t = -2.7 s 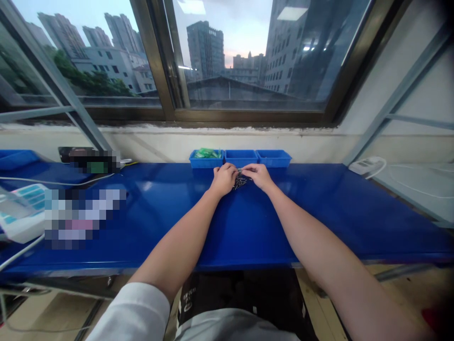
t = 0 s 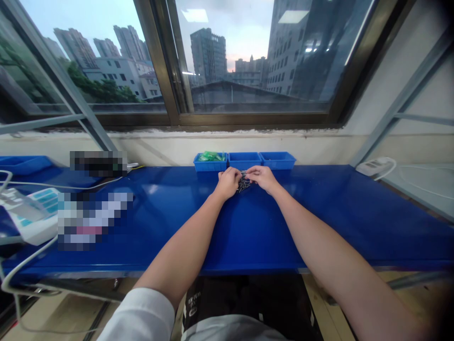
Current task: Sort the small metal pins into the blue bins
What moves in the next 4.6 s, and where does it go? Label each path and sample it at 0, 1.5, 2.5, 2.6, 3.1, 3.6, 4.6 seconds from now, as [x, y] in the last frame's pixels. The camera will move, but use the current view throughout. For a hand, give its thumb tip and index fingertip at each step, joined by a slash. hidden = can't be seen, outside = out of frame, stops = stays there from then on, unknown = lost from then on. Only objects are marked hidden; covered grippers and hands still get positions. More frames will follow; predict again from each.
left hand: [239, 175]/[240, 178] [245, 183]/[240, 173] [249, 186]/[241, 175] stops
right hand: [245, 176]/[247, 174] [261, 172]/[270, 159] [246, 180]/[244, 181] [246, 180]/[244, 181] [247, 181]/[246, 182] stops

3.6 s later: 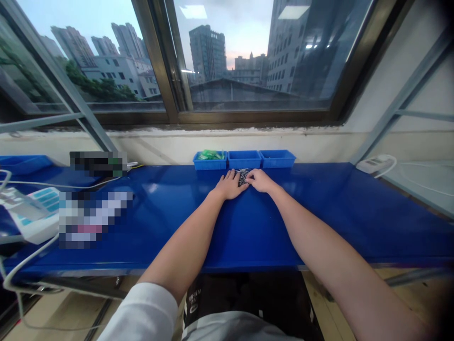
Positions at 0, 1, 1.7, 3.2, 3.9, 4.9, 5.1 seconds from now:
small metal pin: hidden hidden [244, 169] [261, 166] hidden hidden hidden
right hand: [246, 180]/[246, 181] [246, 179]/[246, 182] [245, 172]/[248, 172] [261, 169]/[261, 160] [247, 180]/[245, 179] [245, 174]/[249, 169] [246, 174]/[247, 172]

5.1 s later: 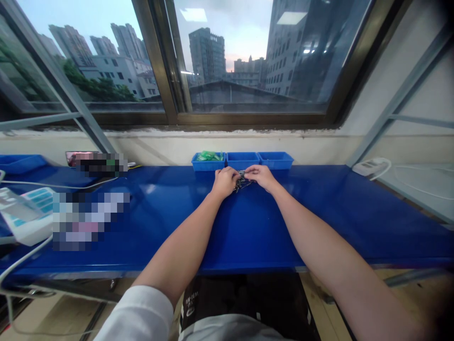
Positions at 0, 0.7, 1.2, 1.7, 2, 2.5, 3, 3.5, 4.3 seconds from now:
small metal pin: [242, 172] [264, 160] hidden hidden hidden hidden hidden hidden hidden
left hand: [239, 175]/[239, 177] [239, 177]/[235, 170] [243, 180]/[236, 172] [250, 190]/[239, 174] [249, 188]/[239, 175] [248, 188]/[239, 175] [241, 172]/[239, 178] [239, 174]/[240, 176] [237, 176]/[232, 171]
right hand: [244, 176]/[245, 173] [264, 167]/[266, 158] [258, 173]/[266, 158] [251, 186]/[248, 182] [249, 185]/[246, 185] [249, 179]/[247, 180] [245, 173]/[245, 177] [246, 175]/[246, 174] [263, 168]/[264, 159]

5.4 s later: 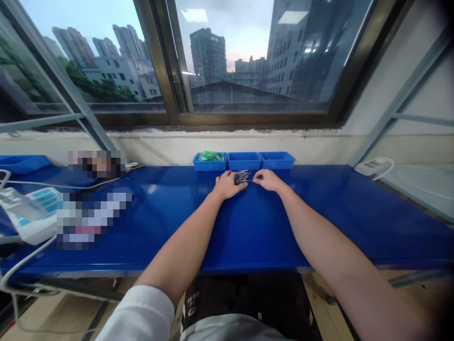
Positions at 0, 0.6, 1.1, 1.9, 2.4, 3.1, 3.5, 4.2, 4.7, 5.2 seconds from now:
small metal pin: [252, 182] [242, 173] [242, 173] [261, 165] hidden hidden hidden hidden hidden hidden
left hand: [247, 183]/[238, 174] [240, 169]/[238, 180] [238, 173]/[241, 174] [233, 173]/[230, 166] [243, 178]/[235, 171] [249, 186]/[238, 175] [247, 184]/[239, 175] [246, 181]/[238, 173] [240, 175]/[243, 176] [240, 174]/[239, 168]
right hand: [254, 180]/[253, 181] [243, 176]/[245, 175] [243, 176]/[246, 175] [261, 170]/[261, 159] [261, 175]/[266, 157] [244, 181]/[242, 179] [244, 179]/[242, 179] [246, 175]/[244, 174] [243, 177]/[242, 175] [246, 171]/[246, 169]

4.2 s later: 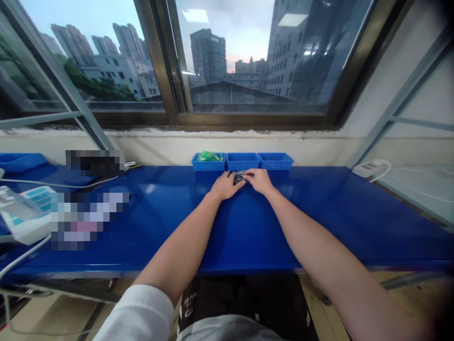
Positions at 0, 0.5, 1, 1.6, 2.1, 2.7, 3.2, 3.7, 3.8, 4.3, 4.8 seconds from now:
small metal pin: hidden hidden hidden hidden hidden [242, 175] [240, 173] [239, 173] [240, 173] [241, 173] [247, 168]
left hand: [244, 182]/[237, 174] [238, 175]/[241, 177] [239, 175]/[237, 168] [236, 176]/[233, 170] [247, 186]/[239, 173] [247, 187]/[240, 174] [239, 172]/[238, 178] [234, 175]/[237, 176] [234, 175]/[237, 176] [235, 176]/[237, 176] [233, 170]/[232, 175]
right hand: [244, 176]/[242, 175] [241, 177]/[240, 176] [244, 172]/[244, 170] [248, 175]/[250, 159] [248, 175]/[245, 169] [243, 177]/[240, 177] [242, 176]/[240, 175] [242, 175]/[242, 174] [242, 175]/[243, 174] [245, 176]/[245, 175] [255, 174]/[250, 169]

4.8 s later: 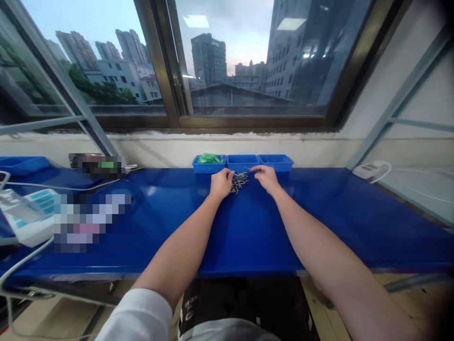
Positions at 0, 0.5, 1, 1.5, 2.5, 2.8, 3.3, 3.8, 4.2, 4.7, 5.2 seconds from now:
left hand: [233, 171]/[233, 177] [241, 176]/[235, 176] [246, 190]/[232, 176] [248, 186]/[235, 177] [249, 188]/[240, 176] [246, 181]/[242, 176] [240, 176]/[241, 178] [240, 176]/[242, 178] [237, 175]/[236, 168] [233, 177]/[236, 172] [249, 190]/[238, 175]
right hand: [256, 176]/[250, 171] [265, 170]/[269, 158] [262, 176]/[270, 159] [246, 181]/[243, 177] [250, 172]/[248, 175] [247, 173]/[245, 176] [244, 178]/[244, 177] [247, 177]/[244, 176] [255, 172]/[253, 168] [261, 174]/[266, 159] [245, 183]/[245, 179]

